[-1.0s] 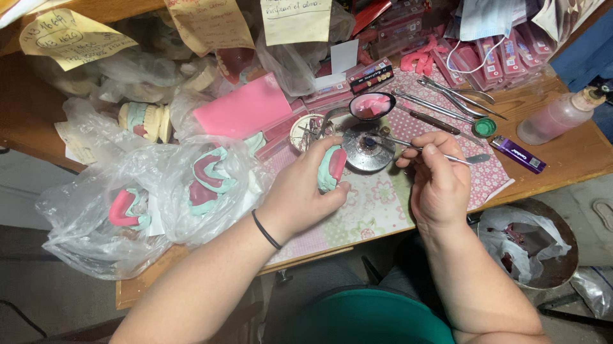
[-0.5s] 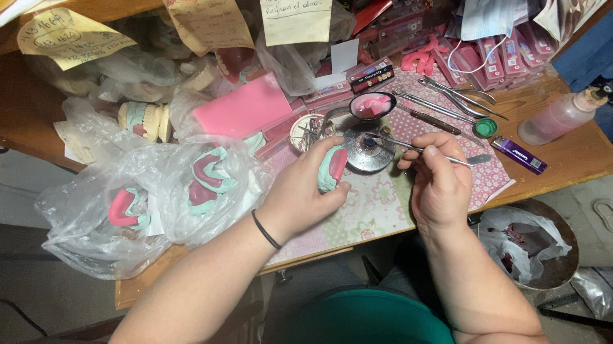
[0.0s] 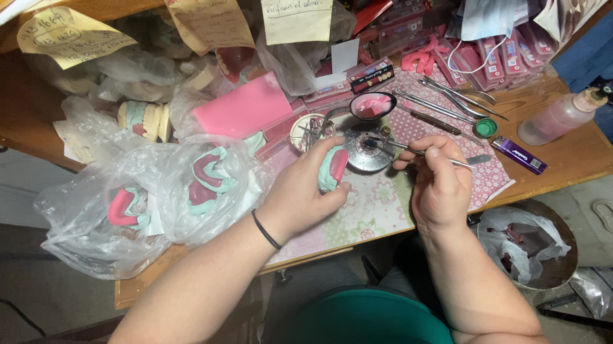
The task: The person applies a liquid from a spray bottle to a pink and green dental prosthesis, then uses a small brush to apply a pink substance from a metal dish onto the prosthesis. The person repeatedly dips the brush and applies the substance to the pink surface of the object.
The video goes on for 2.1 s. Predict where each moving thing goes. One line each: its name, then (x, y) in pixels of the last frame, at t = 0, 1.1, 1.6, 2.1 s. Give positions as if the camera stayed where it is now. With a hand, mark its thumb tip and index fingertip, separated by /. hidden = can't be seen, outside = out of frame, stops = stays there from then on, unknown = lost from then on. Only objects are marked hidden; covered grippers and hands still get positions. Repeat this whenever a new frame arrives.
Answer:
thin metal wax applicator tool: (421, 153) (423, 132) (403, 172) (420, 163)
right hand: (430, 151)/(414, 145) (423, 128)/(421, 125) (406, 176)/(400, 170) (418, 162)/(403, 155)

